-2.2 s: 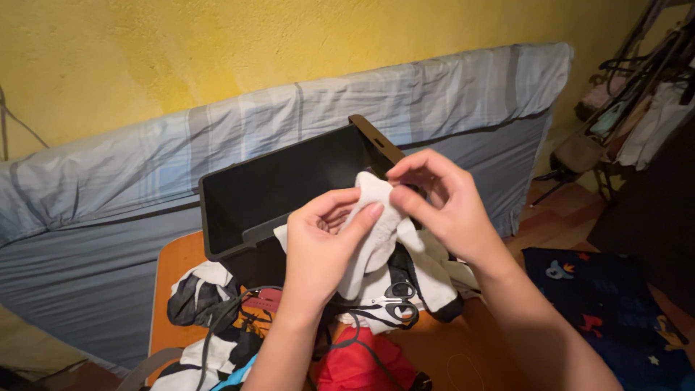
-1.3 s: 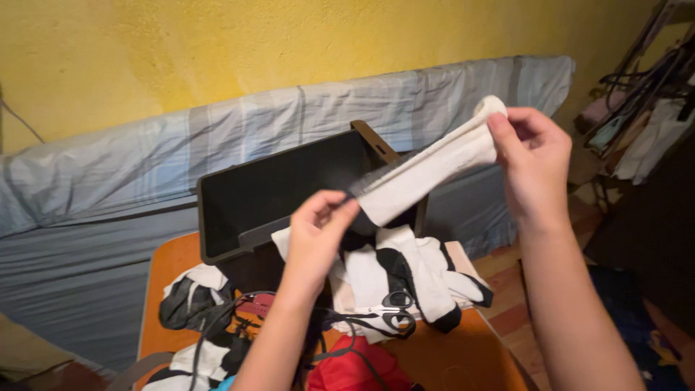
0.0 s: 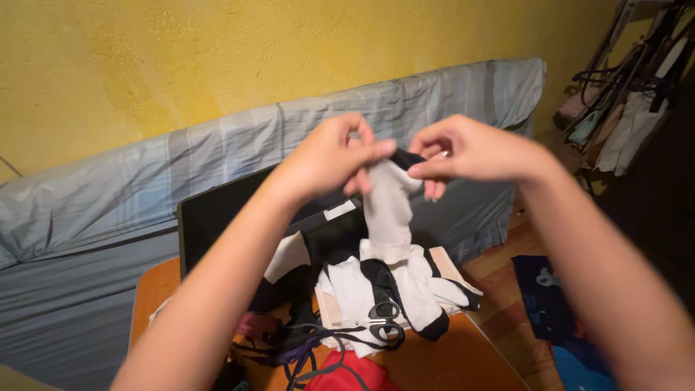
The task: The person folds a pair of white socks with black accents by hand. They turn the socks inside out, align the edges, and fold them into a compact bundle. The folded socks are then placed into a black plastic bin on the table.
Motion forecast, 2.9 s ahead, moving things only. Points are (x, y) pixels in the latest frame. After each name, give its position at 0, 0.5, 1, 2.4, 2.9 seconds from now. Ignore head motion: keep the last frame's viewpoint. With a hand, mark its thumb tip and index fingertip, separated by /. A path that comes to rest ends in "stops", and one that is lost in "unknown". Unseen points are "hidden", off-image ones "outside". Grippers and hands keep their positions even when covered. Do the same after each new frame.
white sock with black accents: (389, 203) (385, 175) (390, 131) (378, 181) (368, 159)
left hand: (386, 149)/(366, 153) (366, 151)/(375, 139) (385, 75)/(389, 74) (359, 188)/(371, 158) (355, 108)/(360, 121)
right hand: (413, 163)/(410, 164) (415, 126)/(410, 132) (418, 90)/(412, 94) (418, 181)/(418, 181) (377, 105)/(356, 111)

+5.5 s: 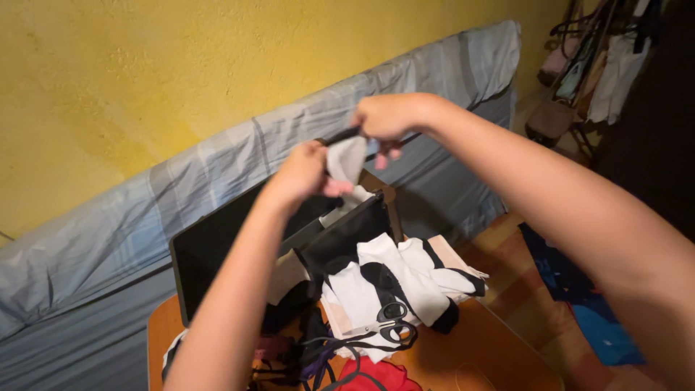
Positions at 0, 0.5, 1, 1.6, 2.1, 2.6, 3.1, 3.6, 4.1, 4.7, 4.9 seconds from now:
white sock with black accents: (346, 165) (267, 42) (331, 148) (307, 222) (277, 286) (268, 299) (262, 290) (268, 294) (283, 304) (287, 308) (293, 305)
left hand: (323, 147)/(337, 157) (295, 125)/(296, 109) (291, 105)/(301, 117) (233, 172)/(282, 163) (199, 265)/(233, 237) (203, 281)/(247, 243) (194, 294)/(237, 247) (202, 296)/(239, 251) (216, 302)/(251, 251) (222, 303)/(262, 251) (229, 297)/(266, 248)
right hand: (372, 132)/(356, 138) (326, 80)/(331, 85) (347, 110)/(356, 111) (332, 181)/(321, 140) (286, 243)/(280, 225) (289, 248)/(286, 248) (333, 231)/(333, 246) (309, 291)/(297, 278) (319, 258)/(313, 241) (342, 214)/(340, 215) (316, 262)/(312, 243)

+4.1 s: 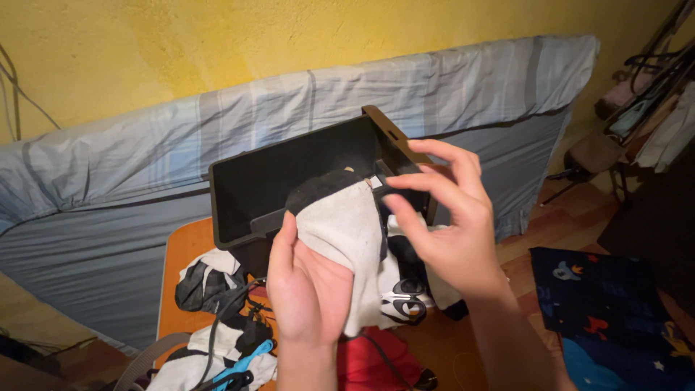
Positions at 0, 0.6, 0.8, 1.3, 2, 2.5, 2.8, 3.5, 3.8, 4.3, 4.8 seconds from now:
white sock with black accents: (347, 234) (353, 238) (355, 238) (358, 238) (364, 244) (359, 248) (363, 250) (386, 214) (403, 206) (375, 192) outside
left hand: (289, 214)/(329, 178) (296, 216)/(341, 179) (301, 214)/(342, 179) (294, 213)/(341, 175) (337, 217)/(321, 209) (330, 217)/(316, 209) (334, 217)/(320, 209) (374, 165)/(368, 154) (405, 160)/(394, 143) (396, 155)/(389, 144) outside
right hand: (392, 201)/(395, 182) (426, 165)/(424, 166) (392, 202)/(395, 183) (412, 209)/(397, 208) (421, 204)/(423, 210) (399, 244)/(394, 219) (398, 233)/(402, 230) (485, 145)/(499, 104) (427, 167)/(428, 168) (398, 165)/(414, 161) outside

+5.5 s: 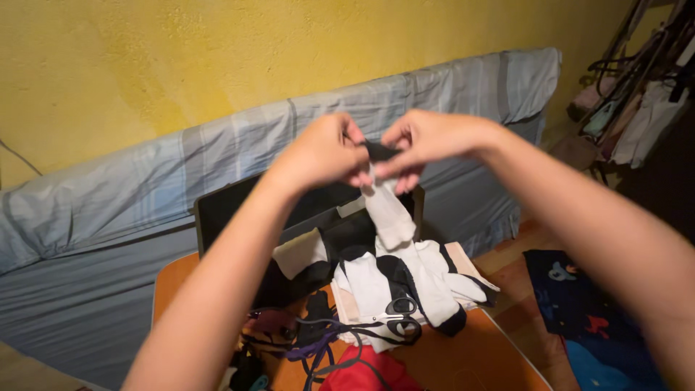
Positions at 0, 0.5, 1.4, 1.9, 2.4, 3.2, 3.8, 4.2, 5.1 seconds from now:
white sock with black accents: (384, 198) (362, 31) (381, 151) (389, 198) (387, 6) (386, 180) (367, 210) (366, 197) (360, 199)
left hand: (363, 150)/(359, 144) (340, 75)/(345, 66) (357, 53)/(360, 43) (368, 157)/(374, 162) (350, 37)/(358, 22) (343, 136)/(382, 138) (332, 165)/(363, 152) (325, 166)/(363, 152) (312, 168)/(350, 151)
right hand: (383, 171)/(378, 175) (396, 118)/(402, 118) (407, 63)/(410, 67) (410, 159)/(403, 166) (403, 78)/(403, 75) (382, 113)/(402, 138) (427, 121)/(426, 81) (423, 134)/(423, 95) (442, 140)/(462, 97)

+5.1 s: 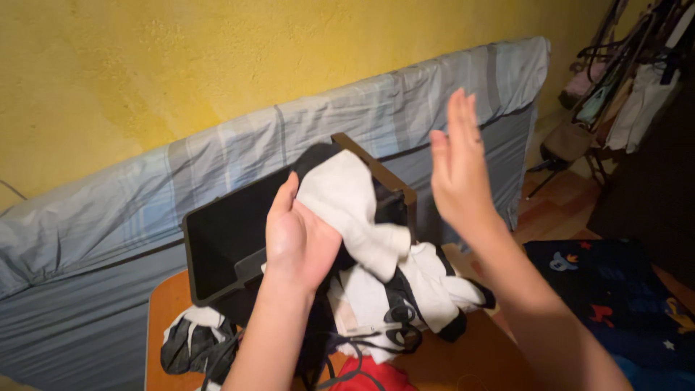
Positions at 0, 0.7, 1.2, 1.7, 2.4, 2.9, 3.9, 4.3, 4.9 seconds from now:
white sock with black accents: (347, 203) (366, 229) (363, 244) (359, 250) (324, 222) (315, 220) (316, 213) (323, 208) (368, 216)
left hand: (294, 174)/(334, 153) (318, 185)/(349, 160) (332, 221)/(372, 211) (335, 224)/(370, 218) (274, 208)/(313, 176) (264, 210)/(307, 181) (265, 200)/(313, 175) (259, 206)/(304, 179) (347, 219)/(306, 173)
right hand: (430, 136)/(448, 89) (368, 186)/(368, 182) (394, 151)/(387, 126) (365, 220)/(362, 209) (400, 172)/(396, 168) (427, 159)/(437, 112) (388, 202)/(363, 187) (403, 198)/(393, 185) (374, 182)/(376, 172)

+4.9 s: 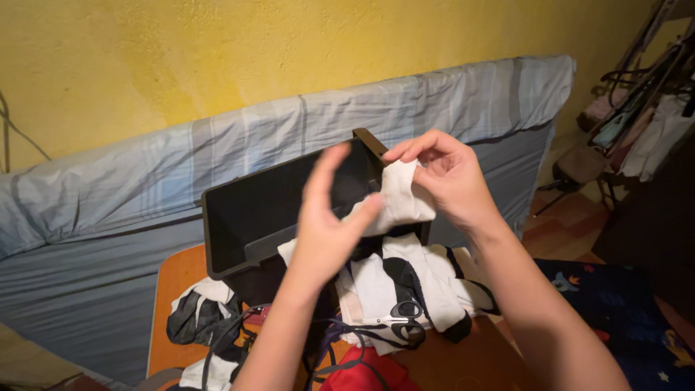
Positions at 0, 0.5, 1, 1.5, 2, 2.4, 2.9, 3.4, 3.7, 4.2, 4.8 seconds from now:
white sock with black accents: (395, 201) (381, 223) (385, 222) (386, 227) (386, 228) (388, 230) (386, 231) (385, 229) (378, 234) (378, 237) (364, 223)
left hand: (376, 201)/(341, 152) (384, 189)/(381, 184) (384, 194)/(382, 184) (388, 197)/(385, 187) (388, 199)/(385, 190) (389, 200)/(385, 193) (387, 205)/(383, 196) (383, 201)/(380, 195) (377, 203)/(377, 198) (378, 206)/(376, 198) (356, 186)/(359, 183)
right hand: (405, 169)/(409, 159) (417, 175)/(411, 152) (411, 156)/(407, 157) (392, 183)/(400, 176) (392, 185)/(397, 179) (392, 190)/(400, 183) (396, 186)/(402, 180) (421, 143)/(420, 140) (412, 164)/(408, 154) (383, 196)/(387, 189) (474, 138)/(496, 92)

